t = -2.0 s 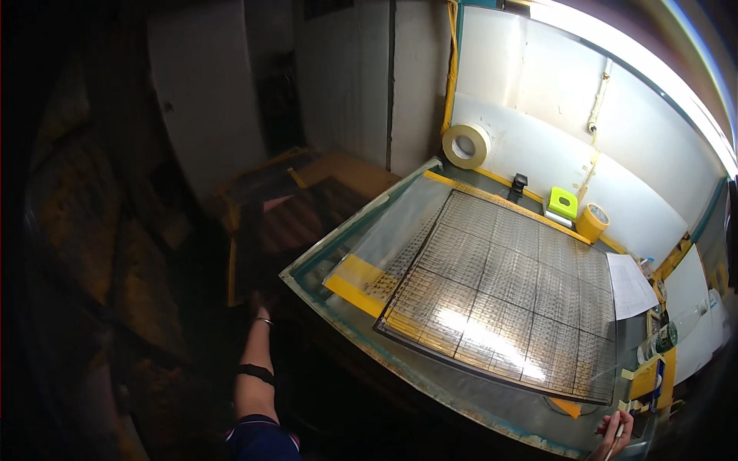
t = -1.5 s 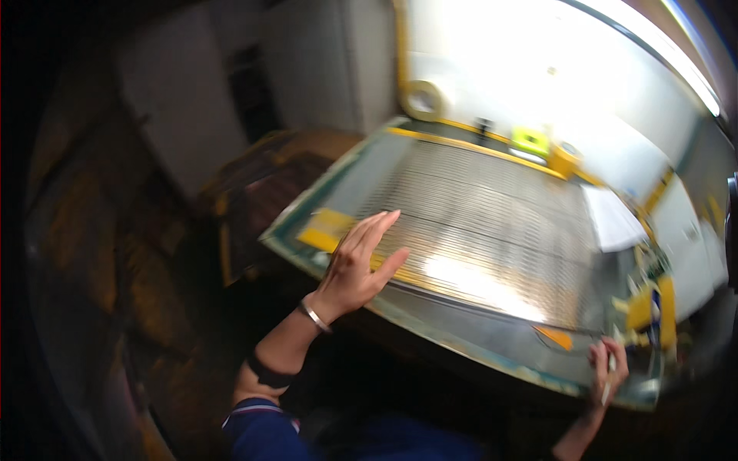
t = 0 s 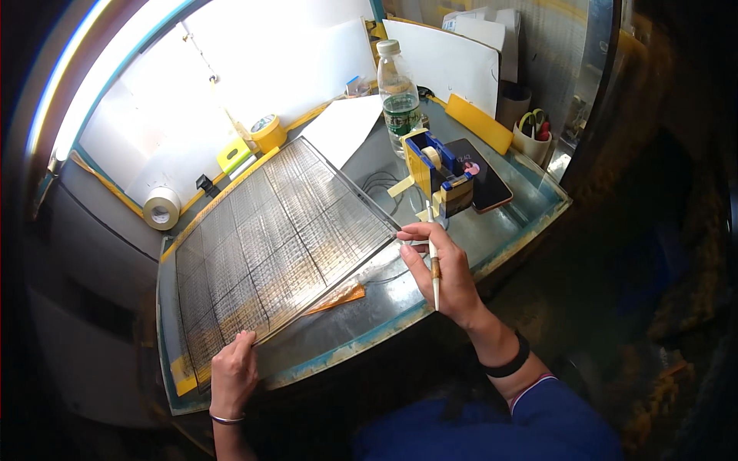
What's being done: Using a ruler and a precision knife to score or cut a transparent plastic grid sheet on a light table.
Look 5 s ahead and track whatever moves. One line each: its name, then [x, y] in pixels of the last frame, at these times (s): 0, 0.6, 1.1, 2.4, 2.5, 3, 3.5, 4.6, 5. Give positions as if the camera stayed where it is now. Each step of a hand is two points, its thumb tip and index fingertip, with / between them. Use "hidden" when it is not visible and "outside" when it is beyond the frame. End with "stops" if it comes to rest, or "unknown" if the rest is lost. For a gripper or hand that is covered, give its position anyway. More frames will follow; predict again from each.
transparent plastic sheet with black grid: [268, 251] [257, 274] [270, 285] [277, 284] [277, 284] [275, 286] [274, 287] stops
white precision knife: [435, 260] [433, 270] [421, 275] [419, 280] stops
left hand: [247, 351]/[251, 335] [228, 390]/[234, 377] [246, 395]/[245, 382] [257, 350]/[237, 327] [258, 349]/[238, 328] [258, 350]/[238, 330] [258, 352]/[239, 334] unknown
right hand: [403, 248]/[408, 229] [395, 257]/[397, 260] [378, 279]/[389, 278] [385, 279]/[388, 273] stops

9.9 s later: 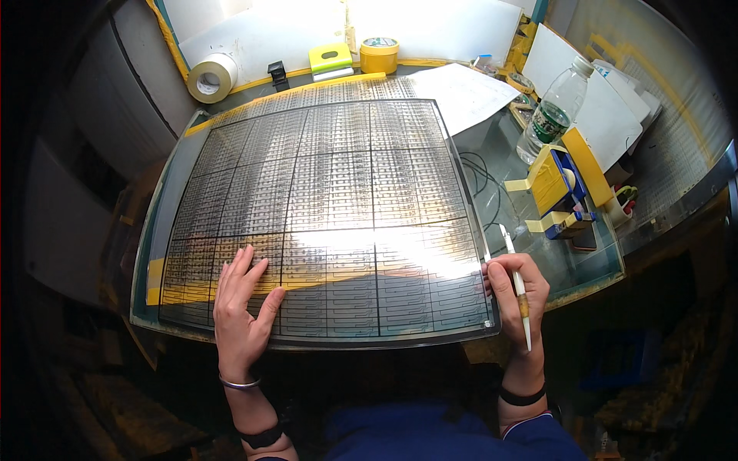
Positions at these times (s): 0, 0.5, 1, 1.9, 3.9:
white precision knife: [520, 288] [520, 288] [522, 287] [524, 286] [468, 314]

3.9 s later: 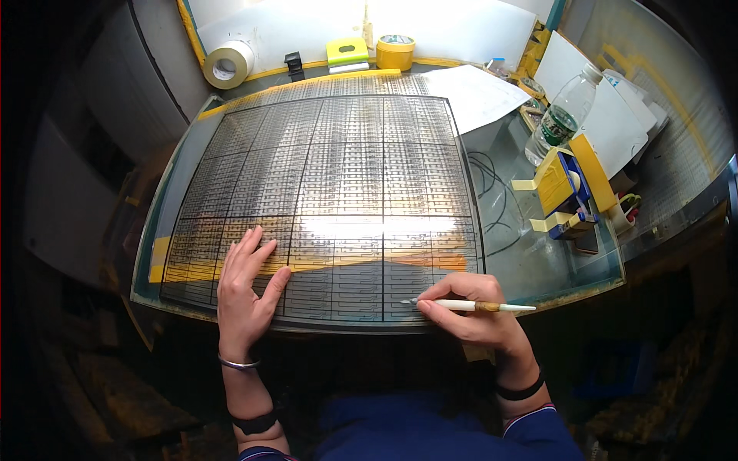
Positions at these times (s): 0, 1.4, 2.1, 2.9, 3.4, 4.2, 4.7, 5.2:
white precision knife: [470, 305] [475, 297] [461, 296] [464, 298] [479, 302] [460, 295] [457, 297] [463, 305]
right hand: [422, 309]/[427, 304] [431, 288]/[435, 277] [429, 290]/[425, 267] [429, 291]/[426, 274] [428, 303]/[435, 302] [430, 294]/[426, 270] [429, 295]/[425, 276] [430, 302]/[431, 295]

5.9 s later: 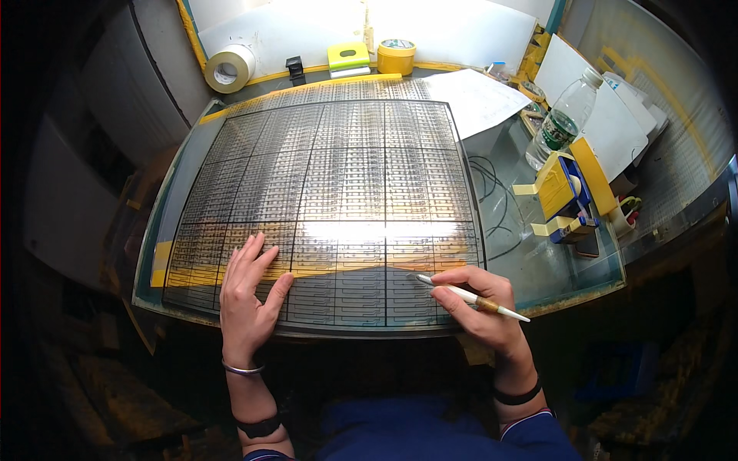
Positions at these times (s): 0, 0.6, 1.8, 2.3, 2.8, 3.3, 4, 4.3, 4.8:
white precision knife: [473, 298] [482, 305] [493, 299] [475, 298] [475, 302] [478, 299] [465, 301] [473, 308] [477, 298]
right hand: [434, 291]/[435, 279] [439, 300]/[445, 308] [442, 296]/[448, 304] [436, 288]/[438, 273] [431, 299]/[437, 296] [437, 289]/[442, 279] [432, 297]/[431, 280] [432, 304]/[439, 301] [438, 289]/[442, 276]

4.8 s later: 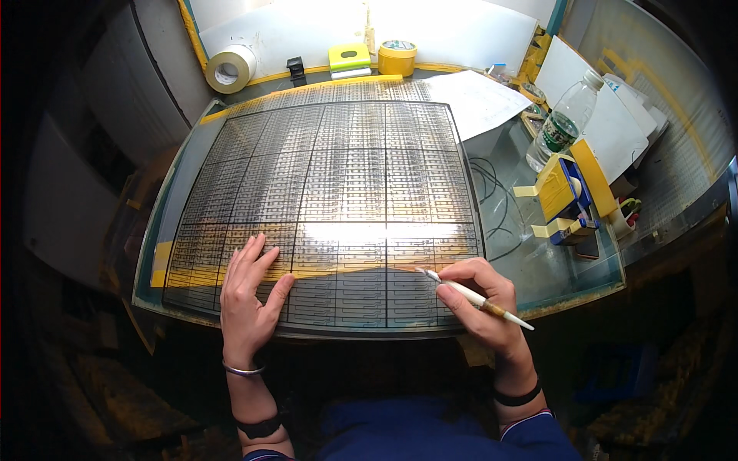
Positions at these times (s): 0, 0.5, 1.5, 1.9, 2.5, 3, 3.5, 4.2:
white precision knife: [477, 300] [464, 297] [482, 314] [481, 311] [476, 303] [468, 296] [466, 300] [475, 310]
right hand: [439, 291]/[442, 277] [437, 292]/[437, 271] [440, 306]/[450, 306] [440, 301]/[448, 302] [438, 294]/[442, 288] [437, 290]/[437, 274] [436, 296]/[436, 282] [438, 308]/[438, 302]

